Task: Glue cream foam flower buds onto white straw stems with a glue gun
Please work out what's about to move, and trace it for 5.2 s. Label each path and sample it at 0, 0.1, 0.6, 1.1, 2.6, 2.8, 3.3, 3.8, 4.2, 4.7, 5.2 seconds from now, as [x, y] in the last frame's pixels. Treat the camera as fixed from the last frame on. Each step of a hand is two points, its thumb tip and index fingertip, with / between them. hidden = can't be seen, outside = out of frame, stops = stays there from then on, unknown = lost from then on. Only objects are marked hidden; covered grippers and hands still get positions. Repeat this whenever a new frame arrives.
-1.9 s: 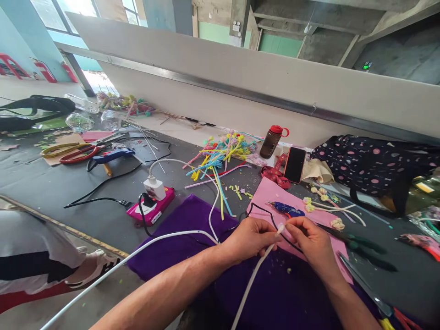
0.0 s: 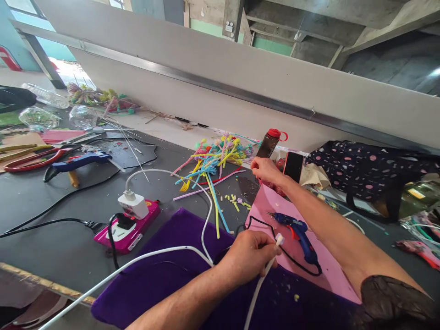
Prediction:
white straw stem with foam bud: [258, 287] [255, 291] [242, 313] [252, 326] [252, 326] [251, 322] [250, 325] [254, 321] stops
left hand: [279, 250]/[278, 261] [280, 249]/[277, 264] [276, 256]/[274, 264] [286, 247]/[285, 240] [281, 248]/[280, 252] [275, 245]/[277, 248] [268, 236]/[274, 232] [282, 242]/[280, 236] [291, 251]/[284, 255] [269, 239]/[273, 239] [254, 243]/[251, 248]
right hand: [254, 171]/[251, 170] [258, 173]/[254, 172] [303, 234]/[297, 231] [295, 247]/[287, 245] [320, 235]/[313, 234] [319, 246]/[312, 248] [309, 251]/[301, 251] [302, 253]/[291, 236] [293, 259]/[285, 251] [291, 257]/[284, 247] [290, 256]/[283, 249]

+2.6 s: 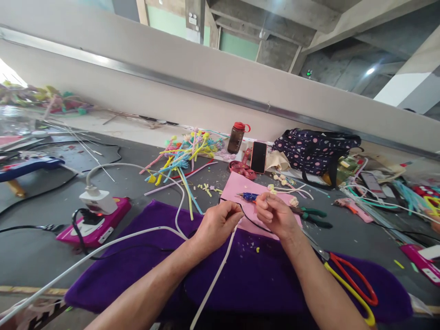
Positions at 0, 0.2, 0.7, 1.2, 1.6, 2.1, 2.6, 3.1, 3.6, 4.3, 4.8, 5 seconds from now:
white straw stem with foam bud: [218, 275] [218, 274] [217, 276] [220, 272] [220, 272] [220, 272] [220, 272] [220, 272] [220, 272] [226, 266] [224, 272] [224, 272]
left hand: [239, 215]/[239, 219] [235, 214]/[237, 216] [230, 209]/[236, 206] [237, 209]/[238, 207] [243, 213]/[240, 219] [230, 211]/[235, 211] [222, 219]/[221, 224] [219, 218]/[221, 222] [215, 216]/[216, 219] [246, 213]/[248, 210] [258, 207]/[257, 209] [249, 207]/[247, 209]
right hand: [265, 199]/[261, 200] [263, 206]/[259, 209] [257, 211]/[253, 214] [253, 214]/[246, 205] [247, 220]/[241, 216] [246, 220]/[242, 214] [246, 219]/[242, 216] [246, 219]/[241, 216] [247, 218]/[242, 215] [256, 208]/[255, 206] [259, 206]/[258, 204] [255, 228]/[252, 225]

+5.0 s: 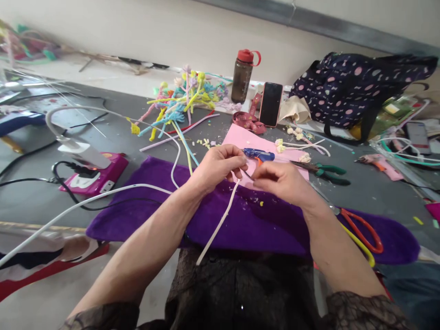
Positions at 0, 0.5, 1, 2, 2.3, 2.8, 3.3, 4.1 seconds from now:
left hand: [248, 161]/[246, 163] [234, 174]/[234, 177] [235, 172]/[236, 173] [234, 171]/[236, 172] [234, 170]/[236, 171] [234, 169]/[235, 170] [229, 167]/[229, 168] [223, 169]/[225, 171]
right hand: [254, 183]/[252, 181] [253, 195]/[250, 197] [281, 195]/[277, 197] [263, 192]/[255, 193] [259, 192]/[256, 194] [253, 203]/[251, 203] [254, 194]/[254, 196] [228, 183]/[231, 183]

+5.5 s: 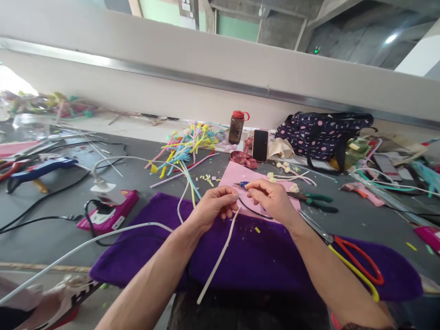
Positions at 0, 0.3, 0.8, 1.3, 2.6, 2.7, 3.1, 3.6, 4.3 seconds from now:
left hand: [239, 195]/[237, 200] [238, 194]/[237, 199] [239, 195]/[238, 198] [244, 202]/[240, 204] [245, 206]/[240, 208] stops
right hand: [250, 192]/[245, 191] [242, 202]/[238, 195] [246, 197]/[245, 199] [244, 201]/[244, 205] [246, 207]/[246, 210] [246, 207]/[246, 211] [247, 204]/[248, 208] stops

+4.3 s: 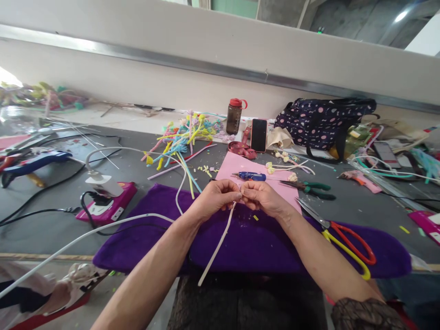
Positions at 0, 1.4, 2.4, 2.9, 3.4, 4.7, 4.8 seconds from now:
white straw stem with foam bud: [223, 237] [222, 240] [219, 230] [219, 227] [223, 227] [211, 228] [211, 227]
right hand: [243, 191]/[245, 199] [248, 184]/[248, 185] [252, 181]/[252, 183] [250, 183]/[250, 185] [250, 184]/[250, 185] [251, 187]/[251, 189] [249, 193]/[249, 194]

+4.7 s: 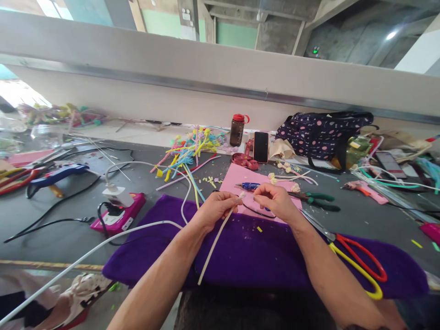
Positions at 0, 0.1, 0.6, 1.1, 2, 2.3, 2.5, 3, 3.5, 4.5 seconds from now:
white straw stem with foam bud: [217, 238] [217, 238] [217, 238] [218, 237] [220, 233] [220, 233] [220, 234] [219, 235] [220, 234] [223, 232]
blue glue gun with orange trigger: [251, 186] [251, 186] [251, 186] [251, 186] [251, 186] [260, 190] [260, 189] [275, 173] [282, 156] [290, 164]
left hand: [243, 200]/[242, 207] [243, 199]/[241, 206] [244, 200]/[242, 205] [244, 200]/[240, 208] [242, 197]/[239, 204] [242, 196]/[239, 204] [243, 197]/[240, 205] [243, 197]/[239, 205] [243, 197]/[238, 205] [236, 191]/[235, 197]
right hand: [254, 198]/[255, 200] [253, 203]/[253, 205] [246, 208]/[246, 209] [252, 197]/[250, 201] [262, 188]/[268, 202] [262, 193]/[270, 203] [259, 199]/[269, 201] [274, 179]/[270, 178] [278, 174]/[271, 166] [276, 181]/[272, 175]

